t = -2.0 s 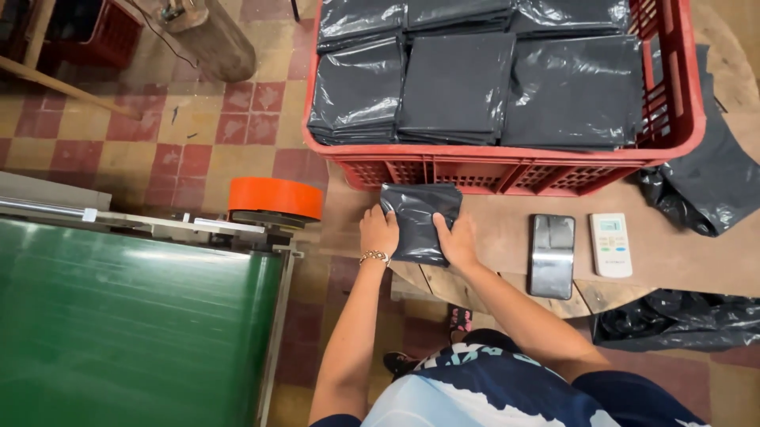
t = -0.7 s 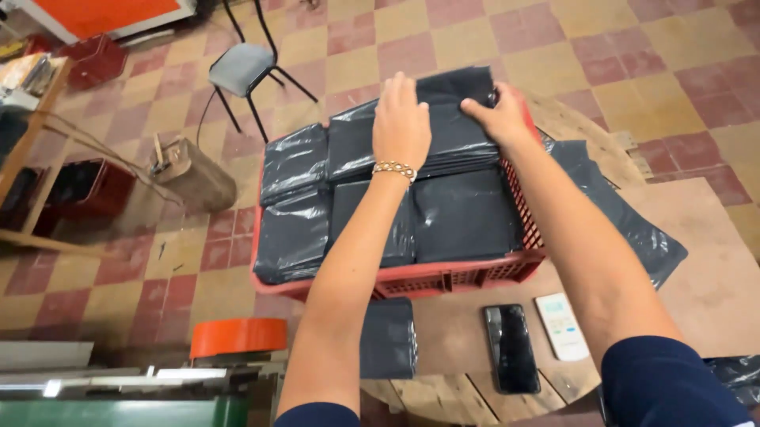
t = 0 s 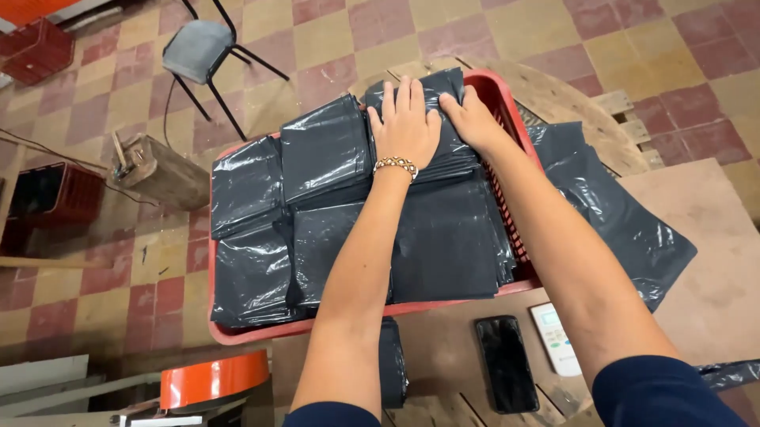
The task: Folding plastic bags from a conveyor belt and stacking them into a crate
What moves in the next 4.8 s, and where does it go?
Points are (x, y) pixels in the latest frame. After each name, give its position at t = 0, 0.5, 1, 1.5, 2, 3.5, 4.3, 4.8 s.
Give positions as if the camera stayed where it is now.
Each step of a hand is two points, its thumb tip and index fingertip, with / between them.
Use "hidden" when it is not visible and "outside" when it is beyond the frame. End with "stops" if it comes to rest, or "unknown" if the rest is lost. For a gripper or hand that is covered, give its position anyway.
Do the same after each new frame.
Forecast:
bundle of folded black plastic bags: (424, 126) (415, 136) (414, 154) hidden hidden hidden hidden hidden
left hand: (431, 112)/(417, 83) (446, 140)/(421, 99) outside outside outside outside outside outside
right hand: (443, 95)/(451, 100) (462, 88)/(468, 95) outside outside outside outside outside outside

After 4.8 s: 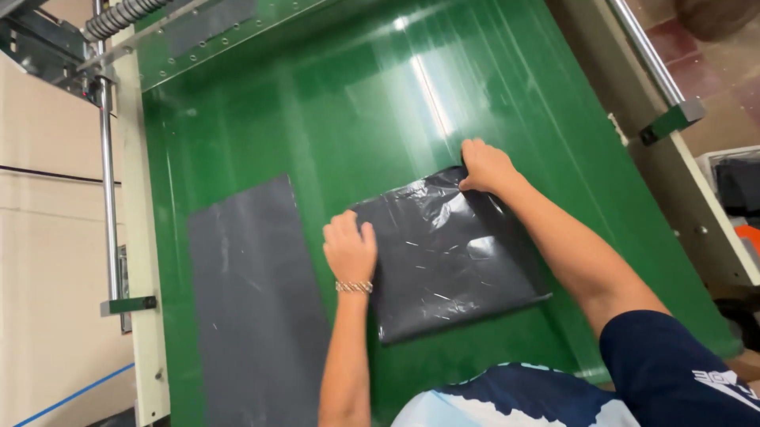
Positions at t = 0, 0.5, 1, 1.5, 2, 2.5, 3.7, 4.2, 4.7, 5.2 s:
black plastic bag: (449, 255) (432, 284) (444, 304) (443, 297) (476, 294) stops
black plastic bag: (259, 306) (259, 306) (259, 306) (259, 306) (259, 306) (259, 306) (265, 291) (286, 241) (270, 246) (265, 245)
left hand: (371, 227)/(360, 218) (346, 261)/(381, 255) (442, 303)/(419, 275) (407, 341)/(400, 329) (434, 278)/(453, 299) (425, 334)/(408, 316) (180, 349)/(173, 344) (185, 211)/(194, 211) (204, 317)/(208, 311) (202, 314)/(206, 312)
right hand: (461, 191)/(468, 157) (496, 272)/(491, 267) (451, 318)/(446, 283) (456, 301)/(457, 261) (492, 325)/(489, 328) (523, 334)/(523, 324) (295, 320)/(296, 309) (285, 191)/(290, 177) (287, 298)/(302, 267) (294, 293)/(305, 268)

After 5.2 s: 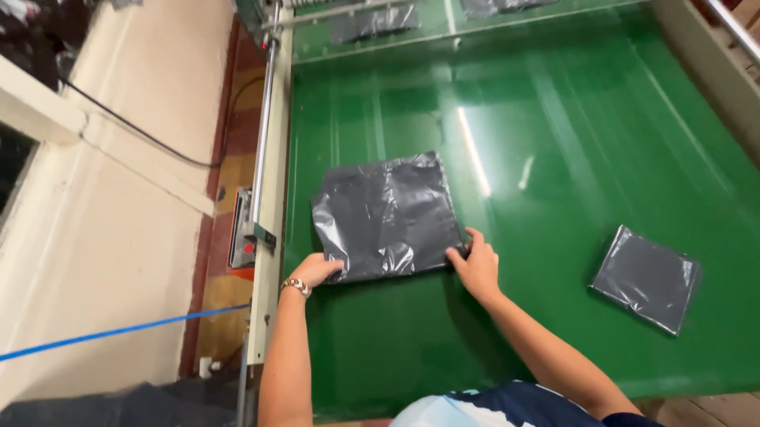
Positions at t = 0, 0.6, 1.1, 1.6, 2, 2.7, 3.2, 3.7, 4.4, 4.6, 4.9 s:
black plastic bag: (388, 218) (392, 217) (393, 231) (395, 242) (393, 242) (400, 263) (397, 270) (403, 292) (425, 289) (426, 290) (565, 285)
left hand: (337, 261)/(334, 263) (342, 263)/(335, 268) (339, 274)/(331, 279) (389, 272)/(360, 254) (416, 255)/(406, 233) (374, 266)/(353, 244) (368, 312)/(365, 297) (383, 345)/(379, 344) (404, 282)/(388, 277) (401, 281)/(393, 269) (531, 291)/(527, 281)
right hand: (452, 251)/(465, 230) (452, 258)/(466, 234) (455, 261)/(463, 236) (438, 215)/(437, 187) (417, 195)/(419, 184) (419, 289)/(416, 267) (413, 278)/(412, 243) (388, 341)/(382, 324) (440, 302)/(434, 299) (454, 312)/(452, 307) (558, 315)/(570, 286)

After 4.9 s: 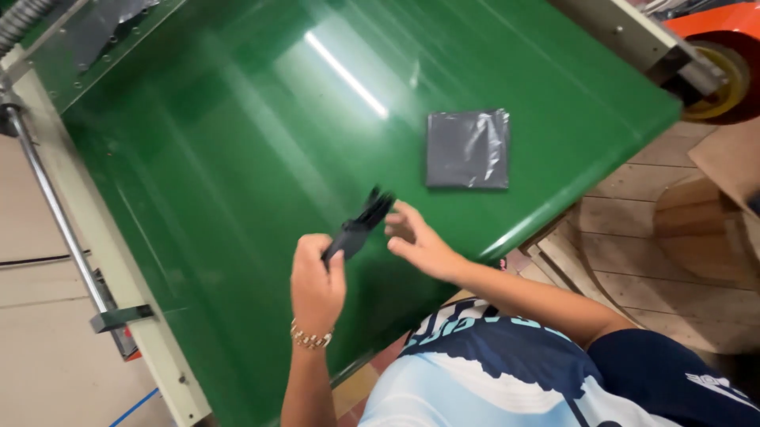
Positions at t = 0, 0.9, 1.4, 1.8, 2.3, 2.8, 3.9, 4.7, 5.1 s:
black plastic bag: (468, 149) (467, 157) (647, 184) outside outside outside hidden hidden hidden
black plastic bag: (360, 225) (466, 146) (663, 173) outside outside outside hidden hidden hidden
left hand: (333, 249)/(329, 241) (444, 136)/(426, 135) (651, 164)/(658, 154) outside outside outside (506, 284)/(498, 293) (482, 282)/(468, 269) (490, 283)/(473, 256)
right hand: (394, 240)/(398, 205) (491, 142)/(503, 105) (668, 178)/(668, 140) outside outside outside (533, 237)/(527, 217) (504, 269)/(486, 229) (518, 260)/(500, 219)

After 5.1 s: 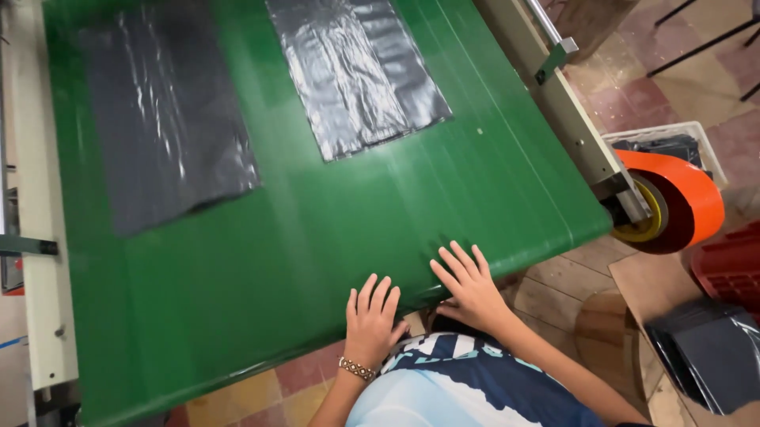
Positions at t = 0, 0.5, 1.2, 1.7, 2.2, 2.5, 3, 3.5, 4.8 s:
black plastic bag: (356, 65) (356, 65) (389, 112) (383, 112) (383, 116) (385, 127) (394, 122) (418, 149) (410, 149)
left hand: (405, 321)/(397, 291) (407, 316)/(400, 285) (303, 95)/(306, 100) (313, 95)/(302, 85) (291, 96)/(333, 113) (327, 142)/(306, 139) (364, 178)/(361, 180) (380, 137)/(390, 154) (249, 247)/(211, 221)
right hand: (439, 308)/(432, 264) (477, 290)/(474, 244) (429, 78)/(427, 66) (397, 72)/(399, 52) (425, 103)/(415, 83) (440, 137)/(431, 126) (398, 182)/(374, 146) (436, 167)/(429, 174) (278, 356)/(252, 308)

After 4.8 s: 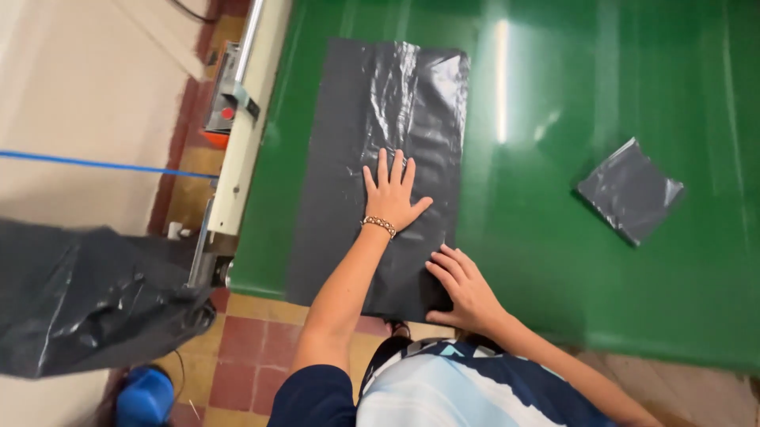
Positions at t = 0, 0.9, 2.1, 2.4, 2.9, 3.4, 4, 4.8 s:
black plastic bag: (382, 178) (382, 166) (397, 122) (399, 124) (387, 141) (391, 133) (409, 172) (402, 165)
left hand: (430, 201)/(410, 160) (358, 318)/(360, 265) (343, 49)/(338, 47) (370, 57)/(361, 54) (308, 93)/(326, 98) (336, 151)/(333, 152) (391, 130)/(392, 165) (417, 139)/(410, 131)
right hand: (425, 316)/(426, 262) (421, 259)/(422, 259) (435, 28)/(454, 25) (438, 70)/(447, 55) (437, 145)/(427, 132) (394, 172)/(391, 131) (422, 196)/(414, 194) (455, 207)/(462, 189)

